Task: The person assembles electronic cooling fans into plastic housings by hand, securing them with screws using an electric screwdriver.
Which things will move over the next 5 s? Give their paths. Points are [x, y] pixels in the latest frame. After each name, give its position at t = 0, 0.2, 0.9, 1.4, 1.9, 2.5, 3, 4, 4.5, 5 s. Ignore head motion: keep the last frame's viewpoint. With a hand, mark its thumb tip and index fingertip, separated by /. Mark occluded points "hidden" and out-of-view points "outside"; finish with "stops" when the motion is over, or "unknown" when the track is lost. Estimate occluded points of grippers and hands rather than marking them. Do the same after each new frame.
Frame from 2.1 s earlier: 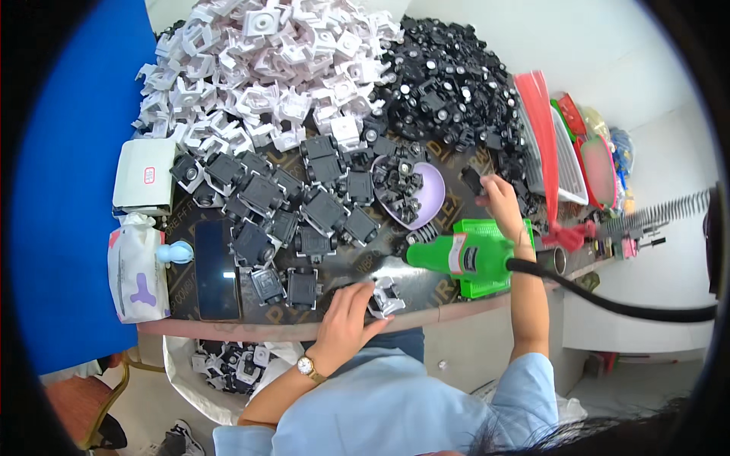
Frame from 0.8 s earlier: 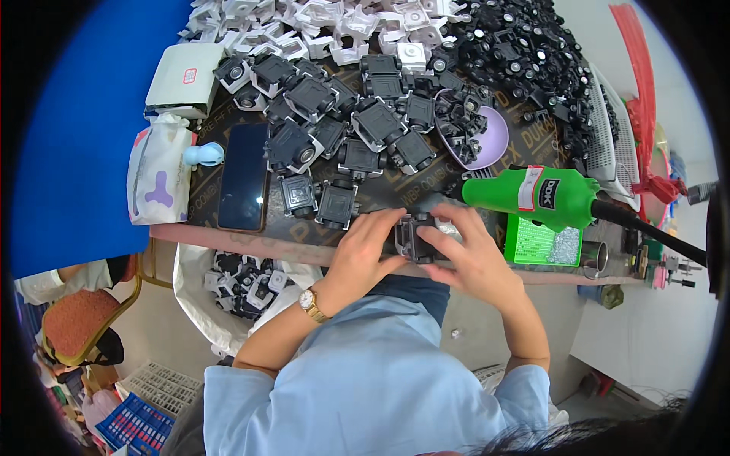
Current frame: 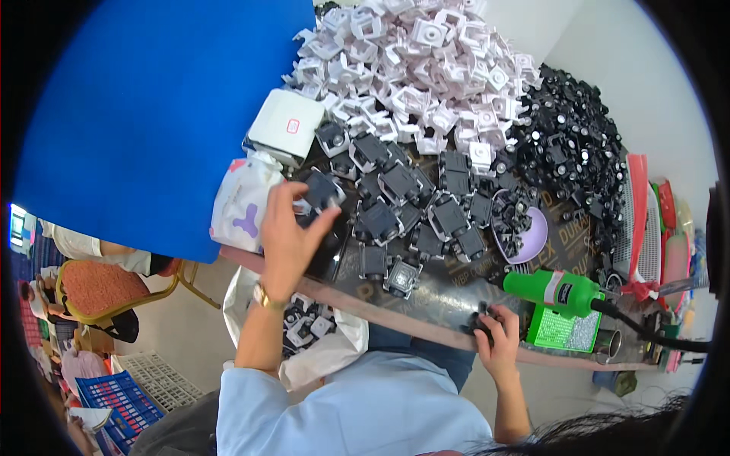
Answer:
black plastic base with wheels: [321, 190] [314, 175] stops
small black square insert: hidden hidden hidden hidden [496, 322] [494, 324] [493, 323] [458, 303] [455, 306] hidden
left hand: [337, 218]/[308, 194] [318, 197]/[305, 169] [384, 108]/[386, 95] [445, 312]/[446, 299] [464, 342]/[480, 329] [484, 333]/[498, 313] [483, 332]/[497, 314] [441, 320]/[444, 280] [443, 324]/[452, 287] [445, 324]/[451, 302]
right hand: [474, 334]/[483, 318] [475, 328]/[480, 315] [511, 311]/[520, 295] [505, 294]/[513, 281] [486, 322]/[502, 310] [509, 330]/[508, 322] [505, 323]/[502, 312] [458, 301]/[469, 301] [453, 316]/[459, 316] [514, 240]/[526, 225]

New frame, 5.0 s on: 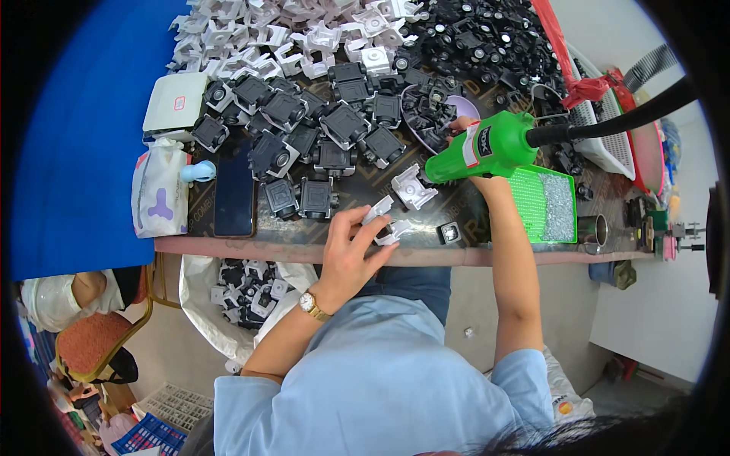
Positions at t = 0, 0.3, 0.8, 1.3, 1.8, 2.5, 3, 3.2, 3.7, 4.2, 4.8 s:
white plastic housing: [386, 222] [394, 239] [411, 251] [393, 233] [386, 222] [387, 217] stops
small black motor part: hidden [447, 228] [423, 244] hidden hidden hidden hidden hidden hidden hidden hidden
left hand: [391, 245]/[385, 217] [391, 269]/[386, 242] [405, 280]/[405, 252] [386, 261]/[378, 234] [380, 247]/[373, 223] [382, 244]/[374, 217] [383, 242]/[376, 213] [382, 242]/[378, 215] [382, 241]/[373, 214] stops
right hand: [445, 137]/[456, 118] [447, 222]/[437, 217] [434, 241]/[425, 232] [489, 174]/[478, 171] [502, 133]/[506, 124] [502, 121]/[513, 139] [508, 142]/[513, 130] [524, 165]/[525, 155] [489, 137]/[493, 125] [503, 130]/[502, 120] [503, 144]/[507, 120]

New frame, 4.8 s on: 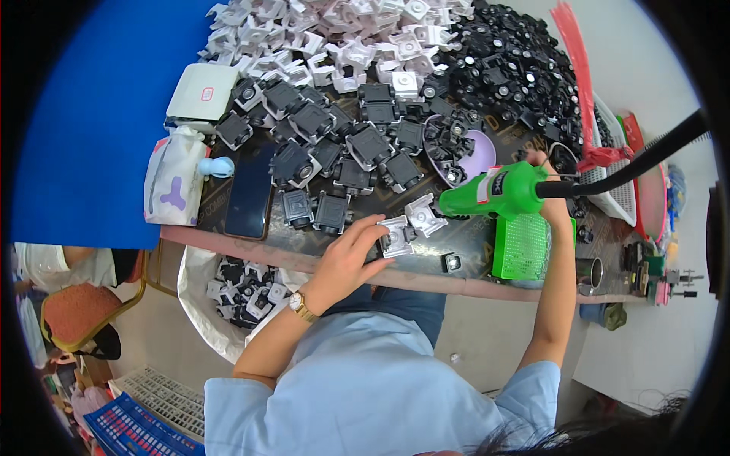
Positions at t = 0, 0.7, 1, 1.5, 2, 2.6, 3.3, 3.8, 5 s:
black plastic base with wheels: [525, 155] [398, 243] [398, 242] [400, 242] [396, 243] [211, 74] [233, 76] stops
white plastic housing: hidden hidden hidden hidden hidden hidden [304, 69] [363, 176] [382, 250]
left hand: [388, 260]/[384, 232] [389, 265]/[386, 212] [388, 263]/[387, 212] [389, 263]/[388, 213] [388, 263]/[387, 221] [226, 88]/[203, 77] [303, 87]/[304, 66] [335, 213]/[367, 194] [378, 277]/[364, 236]
right hand: [515, 182]/[521, 159] [415, 268]/[396, 241] [414, 268]/[401, 241] [416, 270]/[404, 243] [404, 269]/[399, 242] [423, 275]/[428, 267] [472, 275]/[478, 267] [477, 264]/[478, 257] [473, 266]/[470, 259]

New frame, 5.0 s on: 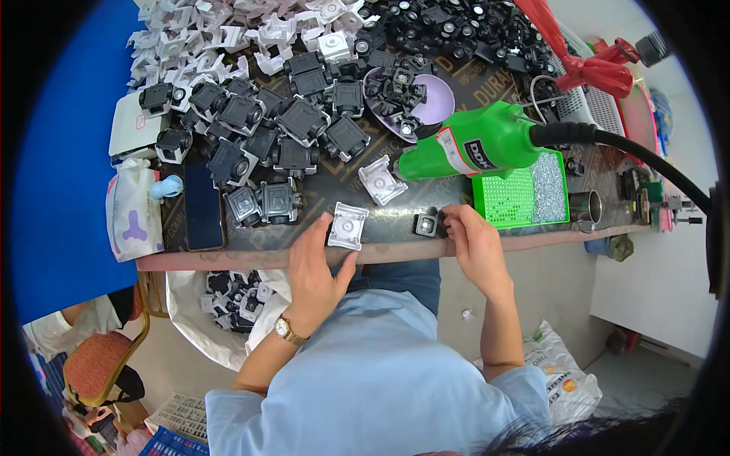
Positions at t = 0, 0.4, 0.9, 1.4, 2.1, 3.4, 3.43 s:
small black square insert: [425, 225] [425, 225] [436, 227] [429, 222] [365, 221] hidden hidden
white plastic housing: [348, 226] [346, 226] [350, 226] [348, 223] [350, 225] [363, 225] [363, 225]
left hand: [351, 256]/[324, 217] [349, 255]/[322, 213] [357, 259]/[328, 213] [352, 251]/[327, 204] [351, 250]/[329, 200] [386, 250]/[338, 189] [384, 246]/[339, 187]
right hand: [454, 222]/[448, 215] [447, 222]/[445, 211] [441, 228]/[433, 221] [450, 210]/[448, 209] [377, 222]/[374, 212] [422, 129]/[427, 119] [423, 127]/[429, 117]

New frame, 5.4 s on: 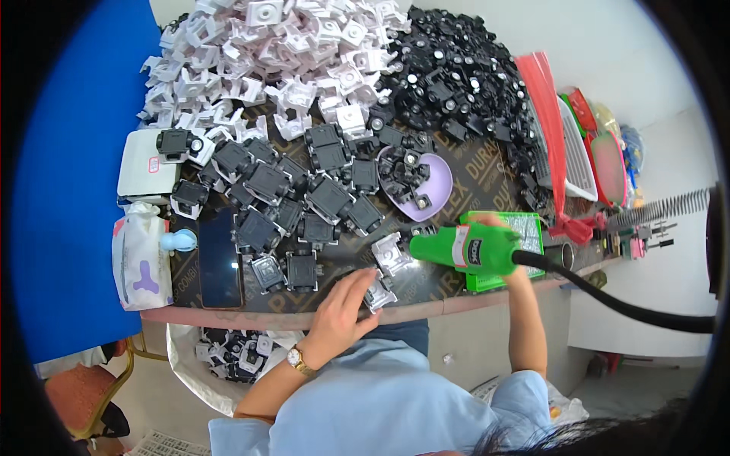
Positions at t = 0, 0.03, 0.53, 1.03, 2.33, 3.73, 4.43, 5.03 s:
white plastic housing: [379, 293] [374, 292] [369, 289] [364, 293] hidden hidden hidden hidden
black plastic base with wheels: hidden hidden [432, 277] [375, 291] [377, 296] [233, 122] stops
white plastic housing: hidden hidden hidden hidden hidden [253, 224] [267, 167] [353, 271]
left hand: [377, 313]/[375, 273] [376, 312]/[373, 272] [367, 311]/[358, 266] [367, 314]/[358, 264] [368, 318]/[369, 291] [260, 247]/[255, 234] [279, 203]/[278, 191] [396, 305]/[412, 282]
right hand: [472, 232]/[472, 217] [463, 244]/[464, 231] [438, 287]/[445, 270] [397, 312]/[383, 296] [390, 317]/[387, 292] [294, 297]/[279, 249] [366, 292]/[363, 274] [414, 261]/[420, 244]

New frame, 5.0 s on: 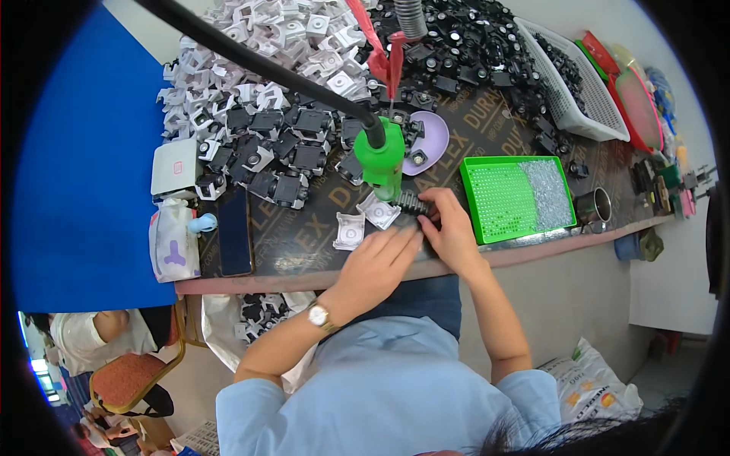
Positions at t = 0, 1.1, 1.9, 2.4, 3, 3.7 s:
white plastic housing: [349, 231] [349, 231] [349, 231] [346, 229] [348, 228] [364, 261]
small black square insert: [429, 209] [420, 243] [420, 243] [420, 243] [416, 249] [379, 251]
left hand: [399, 263]/[411, 237] [373, 257]/[382, 246] [335, 258]/[330, 238] [336, 255]/[322, 228] [348, 258]/[323, 213] [368, 283]/[355, 238]
right hand: [424, 220]/[425, 201] [452, 229]/[450, 203] [445, 233]/[442, 215] [439, 234]/[434, 218] [413, 246]/[413, 233] [378, 249]/[382, 237]

